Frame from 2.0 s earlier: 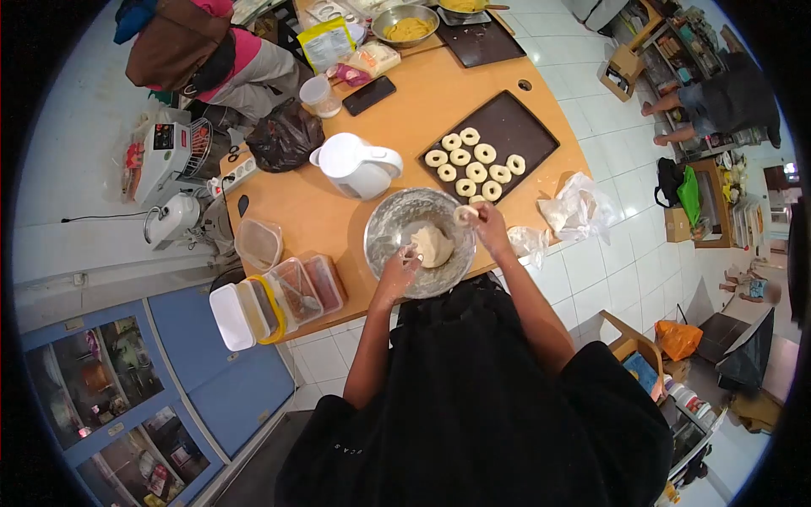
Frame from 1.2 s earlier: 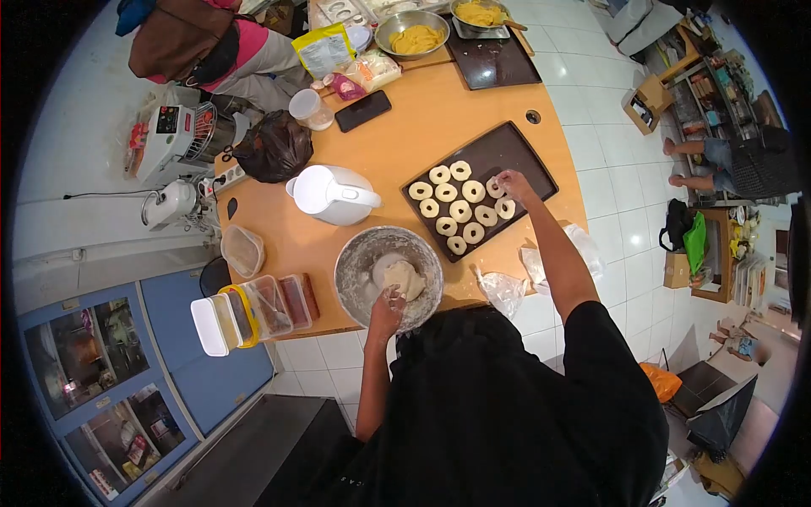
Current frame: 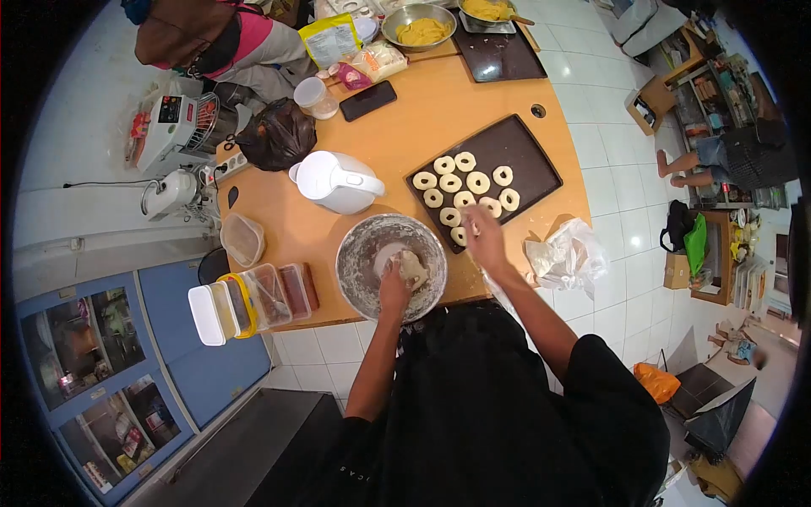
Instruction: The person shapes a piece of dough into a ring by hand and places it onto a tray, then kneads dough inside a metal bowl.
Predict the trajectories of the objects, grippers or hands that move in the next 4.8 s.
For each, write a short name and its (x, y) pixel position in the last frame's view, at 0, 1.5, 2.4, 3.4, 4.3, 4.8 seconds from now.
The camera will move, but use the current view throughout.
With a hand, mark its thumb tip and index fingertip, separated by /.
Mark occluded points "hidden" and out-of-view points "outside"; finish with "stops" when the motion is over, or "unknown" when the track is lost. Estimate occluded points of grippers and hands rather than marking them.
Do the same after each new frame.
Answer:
large lump of dough: (409, 269) (408, 275) (406, 285) (403, 273) (394, 271) (401, 274)
left hand: (413, 279)/(398, 257) (406, 291)/(393, 269) (413, 275)/(407, 272) (411, 262)/(406, 258) (412, 250)/(407, 256) (403, 258)/(403, 263)
right hand: (467, 221)/(464, 209) (430, 237)/(427, 219) (428, 246)/(422, 232) stops

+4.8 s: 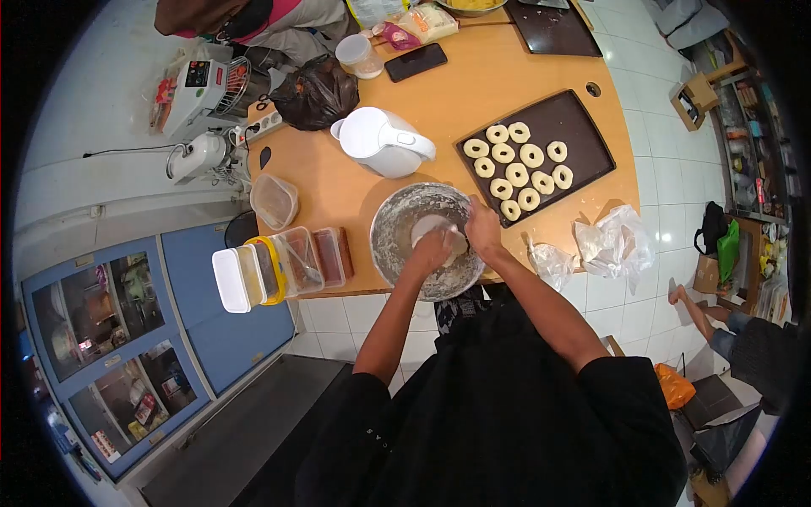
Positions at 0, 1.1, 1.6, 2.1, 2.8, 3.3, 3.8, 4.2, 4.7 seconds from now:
large lump of dough: (447, 245) (433, 256) (433, 245) (431, 239) (406, 257) (418, 264) (427, 245) (446, 224) (426, 241)
left hand: (452, 228)/(449, 234) (466, 252)/(458, 246) (452, 213)/(448, 226) (433, 212)/(440, 217) (427, 252)/(408, 238) (440, 257)/(421, 249) (445, 219)/(435, 233) (448, 203)/(445, 201) (452, 245)/(437, 221)

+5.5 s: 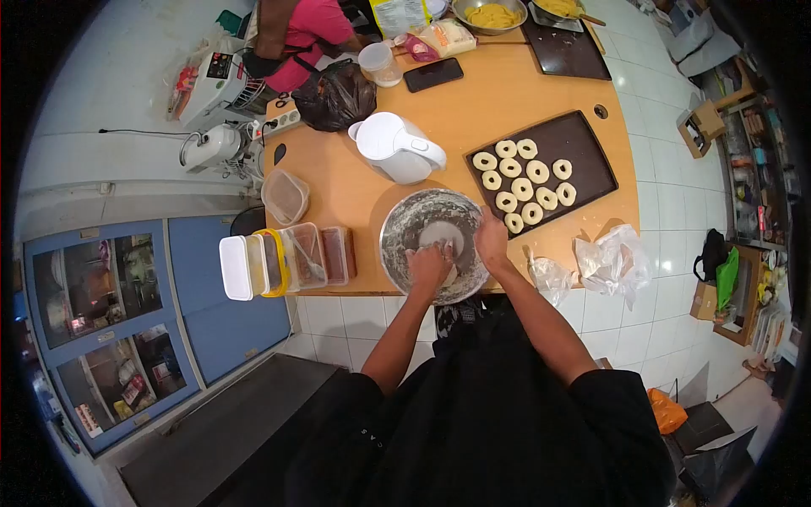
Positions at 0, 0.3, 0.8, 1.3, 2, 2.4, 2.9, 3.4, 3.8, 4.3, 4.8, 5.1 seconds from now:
large lump of dough: (438, 267) (442, 256) (449, 262) (443, 279) (446, 243) (448, 255) (450, 276) (450, 251) (451, 252) (452, 276) (454, 260) (448, 248)
left hand: (448, 252)/(437, 253) (460, 237)/(453, 233) (452, 226)/(449, 227) (456, 276)/(449, 270) (440, 213)/(439, 220) (461, 243)/(448, 234) (458, 272)/(452, 268) (462, 225)/(457, 233) (462, 232)/(448, 225) (459, 283)/(457, 268) (471, 252)/(466, 244) (458, 220)/(455, 220)

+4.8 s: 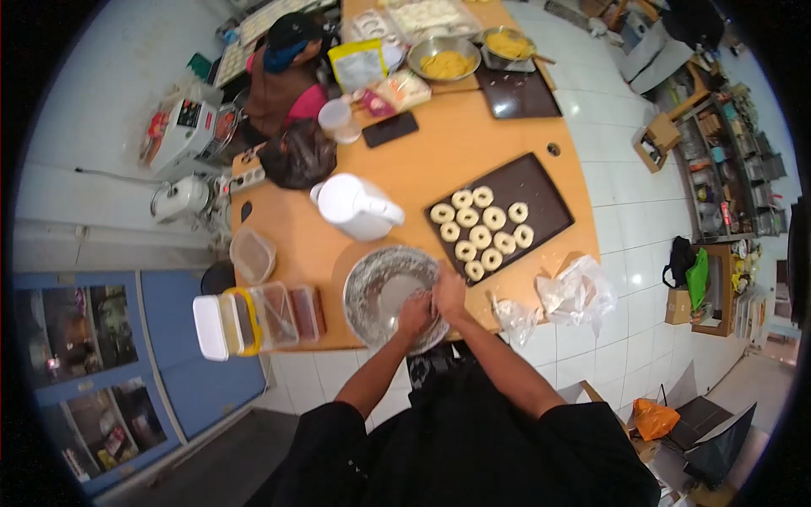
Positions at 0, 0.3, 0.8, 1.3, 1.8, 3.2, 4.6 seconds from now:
large lump of dough: (419, 312) (412, 300) (417, 312) (407, 327) (407, 314) (399, 318) (403, 332)
floury metal mixing bowl: (398, 299) (398, 296) (397, 299) (395, 301) (390, 304) (385, 311) (390, 306)
left hand: (434, 303)/(430, 295) (420, 273)/(417, 273) (426, 294)/(418, 287) (424, 323)/(409, 314) (419, 312)/(406, 295) (414, 312)/(409, 303) (411, 328)/(409, 316)
right hand: (442, 279)/(440, 268) (440, 279)/(443, 272) (439, 278)/(440, 267) (438, 280)/(438, 270) (437, 290)/(441, 274) (433, 303)/(435, 292) (441, 304)/(442, 293)

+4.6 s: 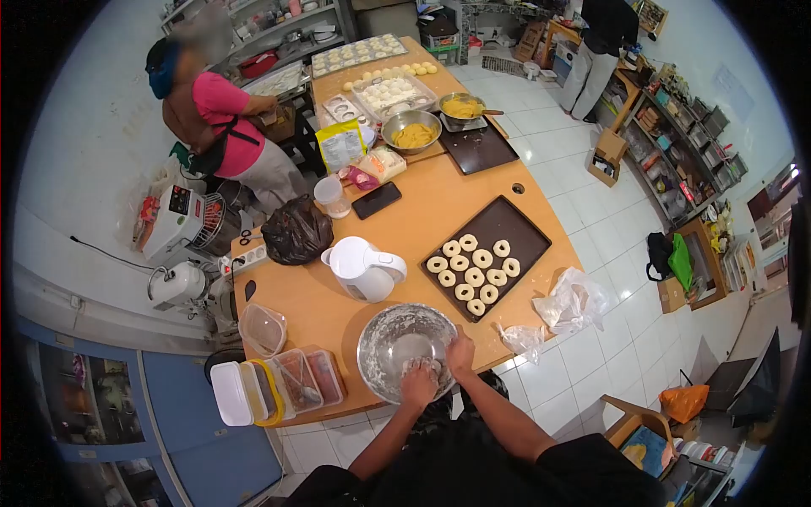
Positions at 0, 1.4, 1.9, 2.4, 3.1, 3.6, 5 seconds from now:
large lump of dough: (424, 375) (422, 376) (414, 369) (419, 357) (411, 374) (416, 354) (417, 360)
left hand: (432, 370)/(426, 360) (437, 371)/(430, 363) (430, 351)/(424, 352) (418, 326)/(415, 337) (427, 359)/(418, 357) (410, 320)/(412, 334) (424, 330)/(418, 330)

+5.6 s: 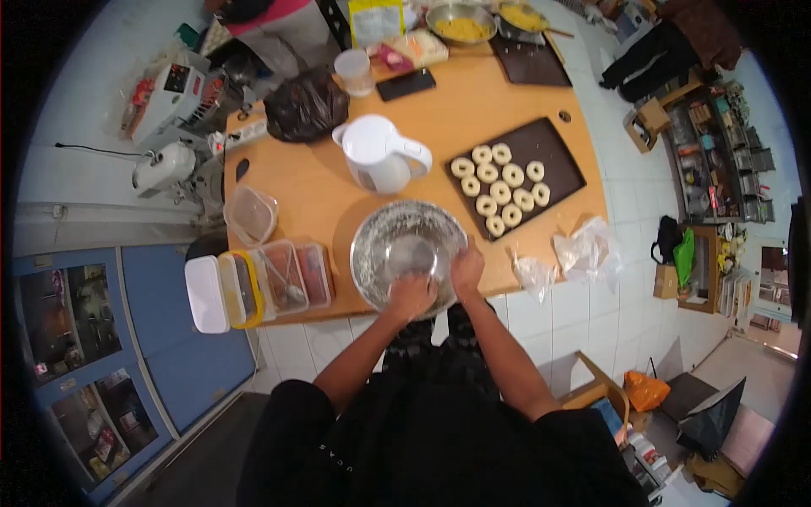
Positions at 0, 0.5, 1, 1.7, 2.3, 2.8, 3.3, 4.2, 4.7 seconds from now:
large lump of dough: (414, 290) (419, 261) (412, 281) (413, 274) (423, 272) (405, 269) (406, 274) (400, 291) (407, 280)
left hand: (435, 285)/(427, 286) (421, 226)/(418, 231) (441, 265)/(434, 259) (428, 243)/(421, 240) (438, 262)/(436, 251) (425, 270)/(420, 257) (431, 248)/(424, 250) (422, 291)/(413, 277) (426, 258)/(417, 262)

